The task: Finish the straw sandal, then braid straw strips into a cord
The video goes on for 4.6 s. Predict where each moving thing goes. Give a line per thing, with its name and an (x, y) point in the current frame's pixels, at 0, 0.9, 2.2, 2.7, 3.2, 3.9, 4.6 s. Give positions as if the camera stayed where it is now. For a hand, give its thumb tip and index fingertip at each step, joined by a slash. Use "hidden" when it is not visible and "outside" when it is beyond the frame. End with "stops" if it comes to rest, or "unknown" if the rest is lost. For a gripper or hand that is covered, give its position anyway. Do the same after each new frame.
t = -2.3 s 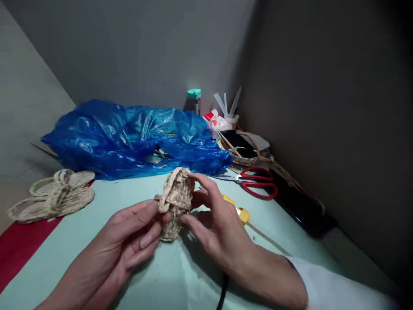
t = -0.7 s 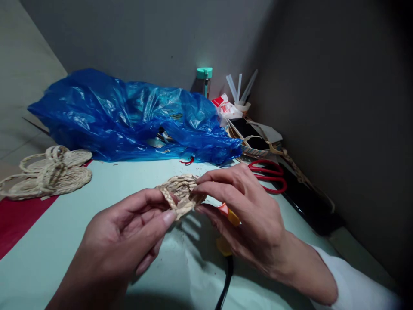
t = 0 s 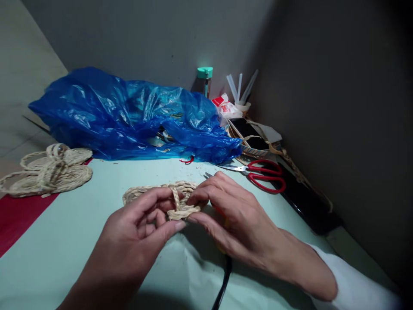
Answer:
woven straw sandal: (172, 195) (183, 209) (182, 226) (180, 217) (181, 219) (183, 219) (187, 225)
left hand: (187, 222)/(176, 197) (188, 219)/(179, 195) (175, 209)/(183, 195) (187, 216)/(179, 194) (185, 220)/(179, 195) (185, 223)/(183, 200) (182, 209)/(186, 200)
right hand: (195, 217)/(191, 208) (195, 212)/(199, 213) (194, 217)/(195, 215) (190, 219)/(196, 218) (193, 222)/(197, 219) (193, 220)/(199, 218) (194, 213)/(204, 213)

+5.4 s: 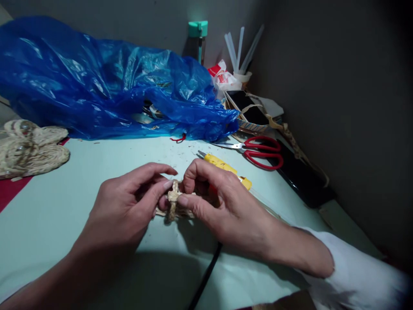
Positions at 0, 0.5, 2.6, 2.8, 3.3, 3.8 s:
woven straw sandal: (172, 206) (173, 204) (168, 194) (170, 193) (175, 192) (169, 182)
left hand: (173, 179)/(175, 178) (182, 193)/(173, 194) (174, 194)/(165, 205) (175, 201)/(164, 205) (161, 170)/(164, 198) (178, 189)/(178, 202)
right hand: (182, 196)/(191, 197) (183, 190)/(184, 189) (180, 193)/(182, 196) (182, 200)/(188, 205) (195, 183)/(195, 185) (183, 195)/(185, 195)

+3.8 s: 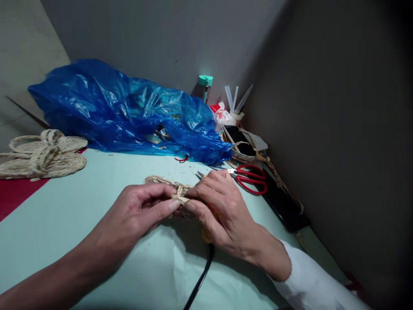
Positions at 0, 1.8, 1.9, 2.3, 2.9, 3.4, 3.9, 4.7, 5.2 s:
woven straw sandal: (177, 195) (182, 200) (181, 199) (184, 192) (187, 210) (171, 225) (171, 188) (162, 181) (163, 182)
left hand: (184, 200)/(182, 212) (154, 179)/(161, 176) (153, 177)/(159, 176) (149, 174)/(150, 171) (148, 166)/(149, 167) (172, 179)/(181, 186) (180, 188)/(176, 174) (174, 186)/(170, 168) (175, 188)/(176, 177)
right hand: (188, 205)/(187, 207) (197, 183)/(203, 205) (198, 182)/(204, 203) (206, 176)/(211, 198) (212, 178)/(225, 201) (200, 200)/(202, 217) (228, 160)/(213, 161) (212, 174)/(206, 189) (203, 182)/(201, 180)

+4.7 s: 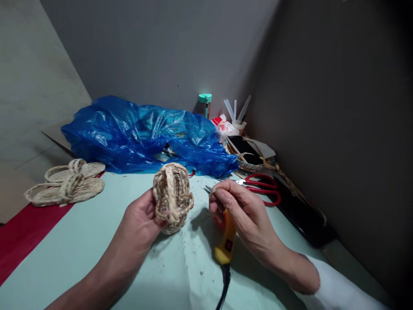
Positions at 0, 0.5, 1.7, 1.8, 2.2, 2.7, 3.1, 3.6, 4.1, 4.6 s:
woven straw sandal: (172, 200) (173, 201) (192, 209) (192, 209) (188, 209) (187, 209) (187, 213) (191, 213) (185, 221) (185, 215)
left hand: (183, 205)/(179, 186) (184, 207)/(184, 194) (187, 227)/(198, 203) (188, 225)/(198, 204) (190, 221)/(198, 199) (194, 221)/(198, 200) (194, 219)/(198, 200) (192, 222)/(199, 199) (190, 237)/(197, 205) (195, 220)/(196, 196)
right hand: (218, 190)/(213, 206) (210, 199)/(207, 197) (203, 208)/(212, 222) (203, 207)/(214, 222) (212, 196)/(208, 213) (223, 190)/(217, 198) (235, 198)/(240, 215) (214, 230)/(205, 209) (219, 200)/(208, 187) (223, 202)/(215, 200)

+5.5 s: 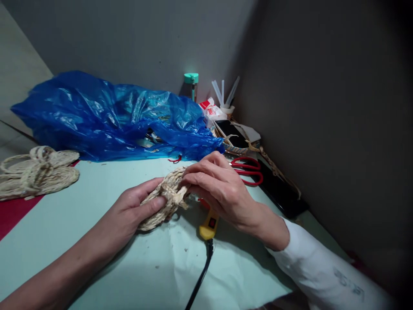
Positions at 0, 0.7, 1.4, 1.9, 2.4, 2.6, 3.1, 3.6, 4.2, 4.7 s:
woven straw sandal: (165, 201) (169, 224) (173, 232) (174, 240) (172, 232) (171, 229) (167, 227) (156, 206) (157, 203) (157, 203)
left hand: (171, 195)/(178, 176) (176, 201)/(180, 200) (177, 208)/(176, 219) (170, 221)/(159, 234) (169, 209)/(169, 223) (170, 206)/(173, 220) (171, 203)/(169, 224) (154, 178)/(155, 187) (172, 201)/(158, 227) (174, 206)/(156, 235)
right hand: (189, 187)/(181, 184) (189, 190)/(181, 193) (179, 209)/(190, 218) (172, 226)/(190, 235) (178, 210)/(182, 219) (178, 207)/(188, 216) (174, 205)/(185, 218) (207, 171)/(213, 187) (176, 209)/(170, 199) (181, 208)/(173, 208)

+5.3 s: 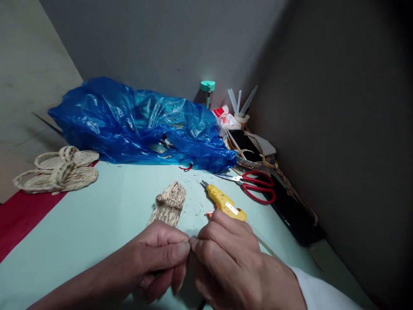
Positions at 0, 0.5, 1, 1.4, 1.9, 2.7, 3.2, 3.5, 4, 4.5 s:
woven straw sandal: (166, 211) (166, 211) (166, 211) (166, 211) (166, 211) (166, 211) (158, 190) (173, 191) (178, 192) (177, 193)
left hand: (196, 242)/(175, 288) (193, 265)/(159, 300) (183, 250)/(166, 283) (179, 261)/(149, 290) (182, 265)/(158, 289) (156, 200)/(160, 189) (144, 174)/(153, 174) (163, 183)/(156, 168) (191, 204)/(187, 192) (187, 203)/(183, 190)
right hand: (197, 262)/(203, 276) (194, 296)/outside (189, 264)/(181, 264) (185, 276)/(188, 290) (180, 304)/(182, 303) (184, 309)/outside outside/(161, 309) (181, 227)/(179, 209) (196, 213)/(200, 234) (212, 203)/(208, 203)

